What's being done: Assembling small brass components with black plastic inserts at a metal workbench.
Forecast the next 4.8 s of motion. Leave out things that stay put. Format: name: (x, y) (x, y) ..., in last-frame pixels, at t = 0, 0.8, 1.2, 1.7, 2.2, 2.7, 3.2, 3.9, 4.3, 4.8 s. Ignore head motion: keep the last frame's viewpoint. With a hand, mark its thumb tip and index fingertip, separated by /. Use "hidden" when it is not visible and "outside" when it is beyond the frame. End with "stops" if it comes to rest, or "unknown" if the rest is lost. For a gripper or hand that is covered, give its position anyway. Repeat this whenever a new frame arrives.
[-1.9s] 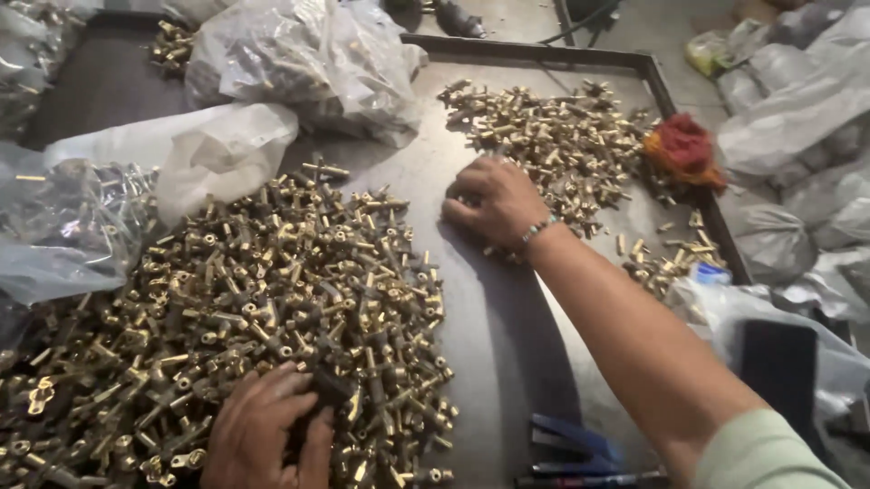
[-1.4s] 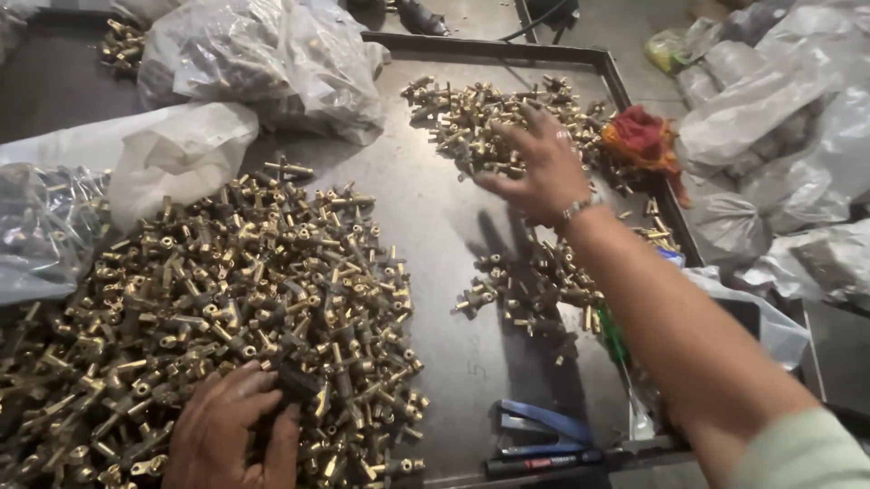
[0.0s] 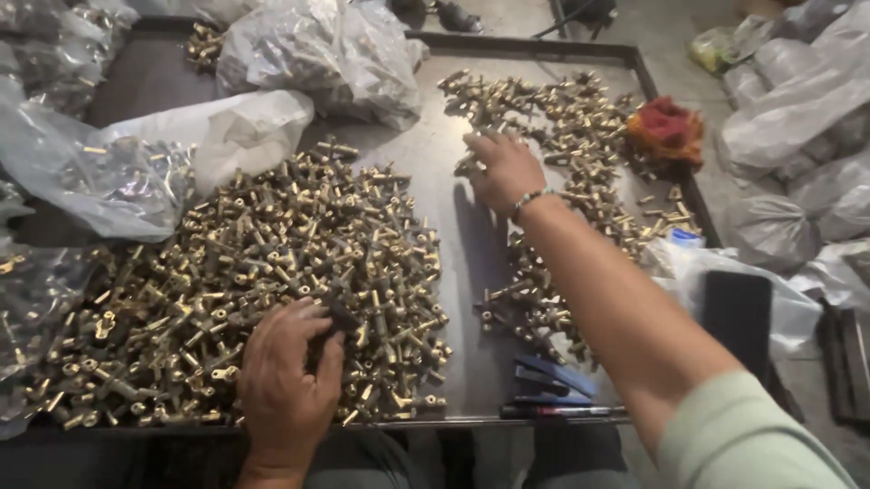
black plastic knob: (340, 321) (351, 315) (535, 428) outside outside (417, 445) (453, 457) (541, 469) (530, 468) (504, 486)
small brass valve: hidden (587, 343) (575, 401) (577, 456) outside hidden hidden hidden hidden hidden
small brass valve: hidden hidden hidden hidden hidden hidden (501, 312) (541, 437) (544, 463) (530, 433)
left hand: (335, 334)/(322, 324) (342, 334)/(331, 323) (513, 439)/(516, 419) outside outside/(522, 487) (404, 468)/(398, 450) (441, 480)/(437, 456) (512, 483)/(518, 458) (507, 479)/(509, 456) outside/(486, 488)
right hand: (471, 167)/(472, 138) (581, 306)/(583, 289) (595, 412)/(581, 397) (601, 471)/(584, 452) outside/(562, 487) (499, 374)/(510, 323) (498, 322)/(509, 317) (561, 425)/(539, 448) (554, 460)/(540, 469) (542, 412)/(529, 449)

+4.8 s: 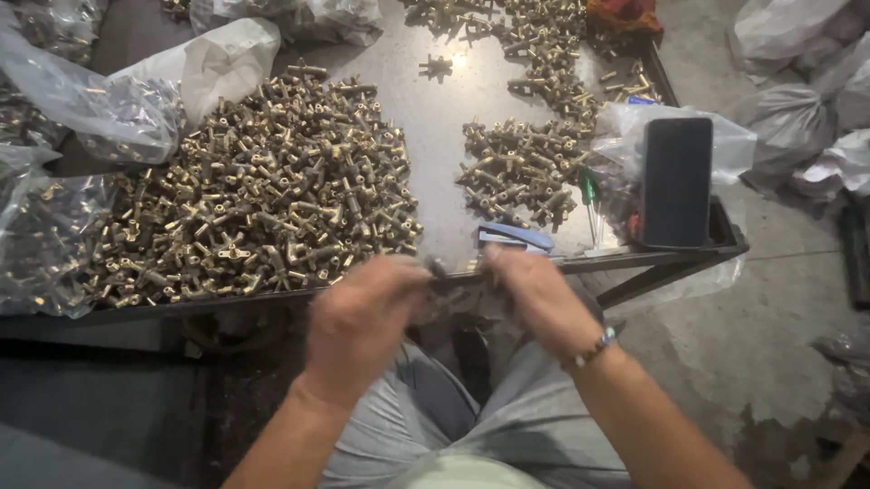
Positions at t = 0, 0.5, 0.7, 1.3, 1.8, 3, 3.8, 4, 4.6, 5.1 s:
black plastic knob: (435, 276) (404, 277) (429, 263) (454, 232) (433, 239) (428, 234) (464, 247) (453, 255) (397, 240) (421, 229)
small brass valve: hidden (473, 188) (471, 181) (474, 228) (463, 232) hidden hidden hidden hidden hidden
small brass valve: hidden hidden hidden hidden hidden (479, 165) (484, 246) (476, 251) hidden hidden
left hand: (418, 294)/(418, 274) (392, 293)/(387, 275) (414, 273)/(410, 255) (439, 244)/(436, 225) (419, 246)/(423, 234) (418, 248)/(413, 233) (449, 248)/(450, 238) (440, 258)/(443, 250) (385, 259)/(375, 245) (409, 244)/(403, 226)
right hand: (490, 252)/(484, 286) (470, 210)/(483, 192) (474, 196)/(481, 189) (487, 219)/(478, 228) (467, 236)/(460, 232) (490, 159)/(498, 156) (496, 234)/(489, 244) (485, 249)/(479, 253) (459, 170)/(450, 141) (478, 219)/(474, 207)

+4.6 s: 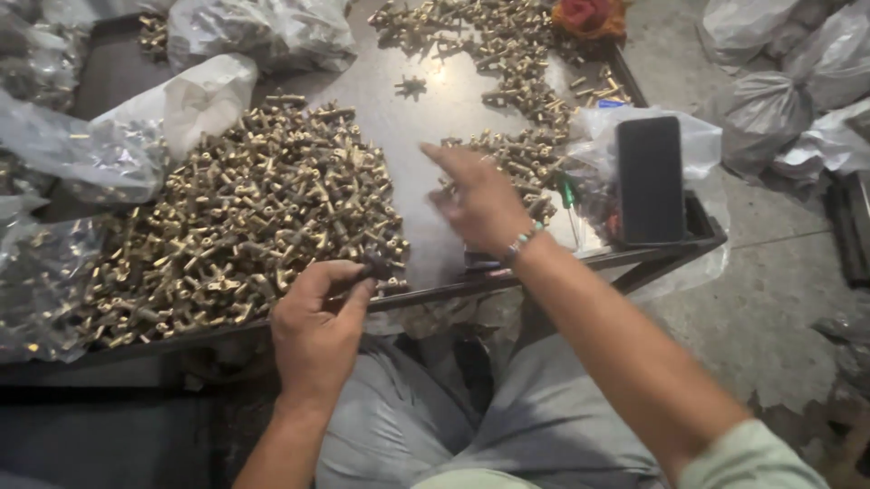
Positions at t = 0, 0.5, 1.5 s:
black plastic knob: (378, 266) (400, 254) (433, 270)
small brass valve: hidden (448, 229) (455, 267)
left hand: (367, 286)/(356, 272) (389, 270)/(382, 252) (420, 280)/(420, 268)
right hand: (435, 192)/(424, 164) (458, 238)/(453, 226) (467, 274)/(462, 269)

